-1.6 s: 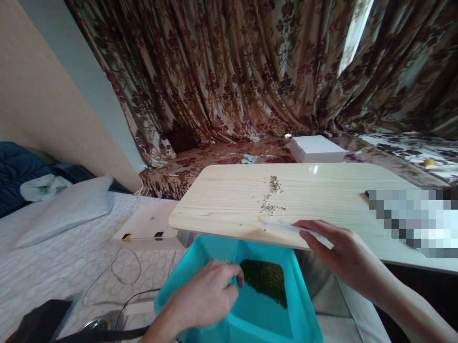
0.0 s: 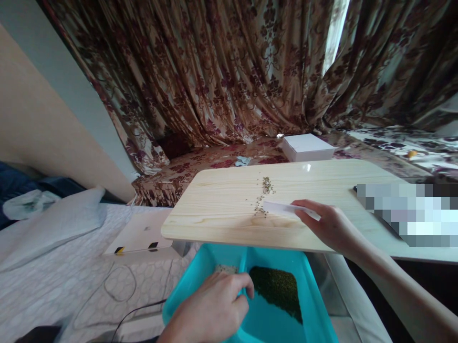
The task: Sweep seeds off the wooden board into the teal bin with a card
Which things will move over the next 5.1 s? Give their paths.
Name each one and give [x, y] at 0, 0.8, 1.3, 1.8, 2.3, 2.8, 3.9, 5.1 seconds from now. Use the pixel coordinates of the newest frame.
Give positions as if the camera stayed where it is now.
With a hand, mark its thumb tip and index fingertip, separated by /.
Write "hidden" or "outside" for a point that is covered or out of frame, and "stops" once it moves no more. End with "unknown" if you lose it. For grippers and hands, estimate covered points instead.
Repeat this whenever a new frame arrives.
white card: [288, 210] [292, 215] [290, 211] [294, 216] [287, 215] [297, 221] [304, 235] [275, 220]
right hand: [298, 209]/[289, 208] [303, 213]/[294, 213] [300, 208]/[291, 210] [305, 213]/[295, 214] [297, 211]/[288, 213] [307, 218]/[298, 218] [315, 236]/[304, 232] [288, 218]/[277, 219]

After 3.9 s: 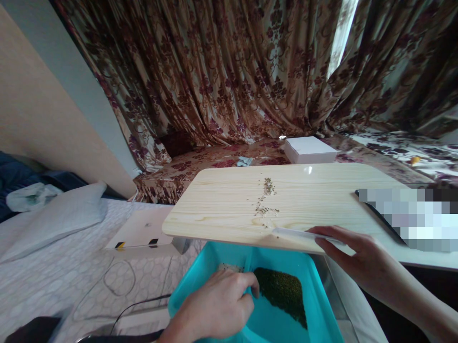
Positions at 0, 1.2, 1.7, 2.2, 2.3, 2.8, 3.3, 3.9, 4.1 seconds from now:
white card: [305, 236] [277, 221] [286, 226] [290, 229] [291, 230] [298, 226] [302, 234] [290, 233] [289, 232]
teal divided bin: [251, 300] [249, 299] [249, 299] [249, 299] [249, 299] [249, 300] [246, 300] [235, 298] [235, 298]
left hand: [246, 295]/[258, 298] [244, 295]/[257, 297] [243, 297]/[256, 299] [244, 296]/[256, 298] [243, 296]/[257, 298] [244, 297]/[256, 299] [241, 296]/[254, 297] [230, 291]/[242, 292] [230, 291]/[242, 292]
right hand: [316, 237]/[305, 233] [289, 219]/[279, 219] [300, 223]/[289, 224] [305, 230]/[295, 229] [304, 229]/[295, 228] [309, 225]/[300, 223] [313, 237]/[305, 234] [299, 232]/[291, 230] [300, 232]/[292, 230]

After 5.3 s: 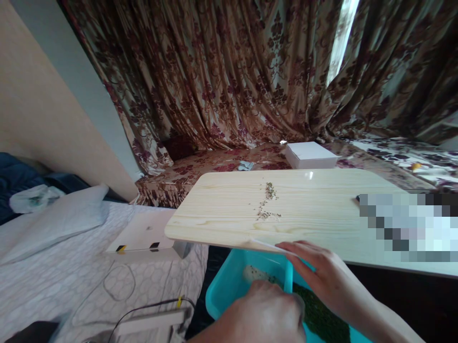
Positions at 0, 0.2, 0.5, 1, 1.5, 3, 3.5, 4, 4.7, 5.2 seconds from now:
white card: [273, 248] [280, 243] [272, 238] [307, 212] [299, 217] [299, 225] [320, 235] [306, 228] [313, 234] [296, 235]
teal divided bin: [288, 305] [285, 306] [284, 304] [248, 303] [247, 304] [253, 306] [256, 306] [255, 306] [251, 306] [243, 304]
left hand: [292, 322]/[293, 324] [288, 323]/[291, 323] [289, 319]/[290, 321] [246, 302]/[257, 308] [246, 299]/[257, 303] [249, 300]/[260, 304] [251, 300]/[263, 305] [250, 301]/[261, 307] [246, 299]/[258, 305] [240, 298]/[251, 302]
right hand: [288, 250]/[272, 251] [291, 244]/[277, 242] [283, 240]/[270, 238] [317, 211]/[309, 207] [308, 214]/[300, 211] [310, 224]/[300, 220] [329, 229]/[323, 225] [313, 220]/[310, 217] [320, 223]/[316, 218] [303, 223]/[298, 218]

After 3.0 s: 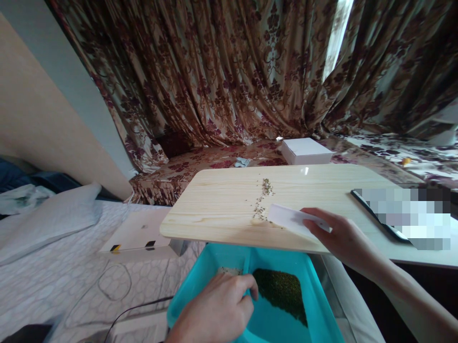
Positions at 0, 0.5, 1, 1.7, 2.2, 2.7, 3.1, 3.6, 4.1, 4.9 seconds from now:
white card: [296, 220] [317, 230] [303, 223] [309, 228] [293, 230] [302, 222] [295, 223] stops
teal divided bin: [250, 301] [253, 302] [253, 301] [248, 302] [241, 300] [233, 299] [240, 298] stops
left hand: [246, 296]/[257, 300] [248, 296]/[261, 300] [247, 296]/[259, 302] [243, 295]/[255, 300] [237, 294]/[248, 298] [230, 295]/[242, 299] [239, 293]/[251, 297] [241, 294]/[251, 299] [240, 293]/[251, 299] [238, 294]/[248, 297]
right hand: [306, 218]/[297, 215] [325, 223]/[319, 219] [309, 214]/[307, 211] [316, 217]/[312, 213] [299, 218]/[295, 213] [309, 214]/[305, 207] [303, 212]/[300, 207] [302, 212]/[299, 208] [302, 211]/[298, 207] [298, 213]/[294, 209]

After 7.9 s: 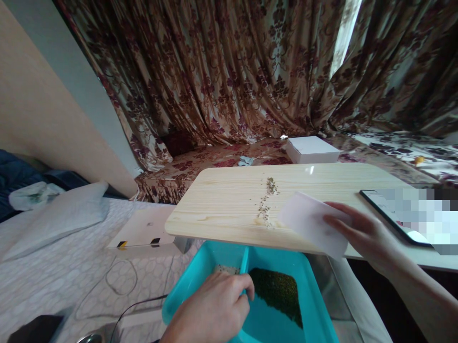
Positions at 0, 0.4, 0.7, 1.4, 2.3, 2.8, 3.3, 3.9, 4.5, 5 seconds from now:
white card: [314, 223] [296, 210] [290, 213] [290, 217] [295, 219] [290, 220] [290, 221] [284, 218] [294, 220] [303, 210]
teal divided bin: [245, 299] [245, 298] [244, 298] [243, 298] [242, 299] [242, 298] [240, 296] [234, 296] [232, 297] [240, 299]
left hand: [242, 296]/[252, 301] [243, 296]/[253, 302] [242, 295]/[253, 302] [241, 294]/[251, 300] [238, 293]/[249, 300] [239, 291]/[250, 298] [237, 290]/[247, 295] [231, 290]/[242, 294] [230, 291]/[240, 296] [238, 295]/[248, 302]
right hand: [323, 214]/[319, 206] [304, 200]/[302, 196] [297, 204]/[293, 200] [297, 206]/[293, 202] [300, 207]/[296, 203] [294, 209]/[290, 204] [293, 209]/[289, 205] [288, 208]/[283, 203] [298, 210]/[294, 204] [310, 202]/[306, 197]

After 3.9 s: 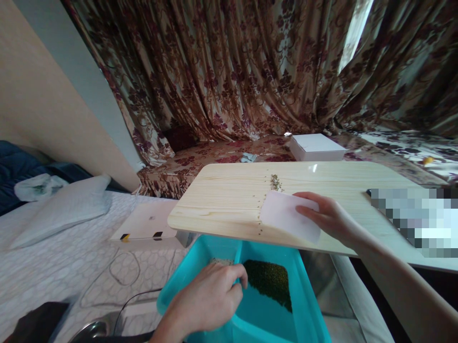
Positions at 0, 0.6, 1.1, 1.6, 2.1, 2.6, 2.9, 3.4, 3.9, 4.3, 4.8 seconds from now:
white card: [290, 215] [300, 217] [310, 207] [301, 212] [300, 213] [300, 219] [302, 226] [312, 223] [299, 220] [294, 223] [278, 230]
teal divided bin: [238, 291] [237, 291] [245, 293] [247, 292] [246, 292] [246, 292] [245, 292] [258, 294] [300, 299] [299, 298] [288, 297]
left hand: [236, 285]/[247, 289] [235, 285]/[245, 291] [243, 290]/[252, 297] [245, 288]/[254, 295] [245, 288]/[254, 295] [244, 287]/[253, 293] [242, 286]/[252, 292] [259, 291]/[265, 298] [304, 306]/[296, 305] [301, 309]/[297, 306] [291, 300]/[285, 302]
right hand: [295, 205]/[290, 200] [306, 207]/[301, 202] [318, 199]/[313, 195] [307, 203]/[302, 198] [306, 204]/[301, 199] [305, 208]/[300, 204] [305, 216]/[299, 211] [317, 212]/[311, 205] [304, 209]/[297, 206] [297, 213]/[291, 209] [282, 216]/[275, 212]

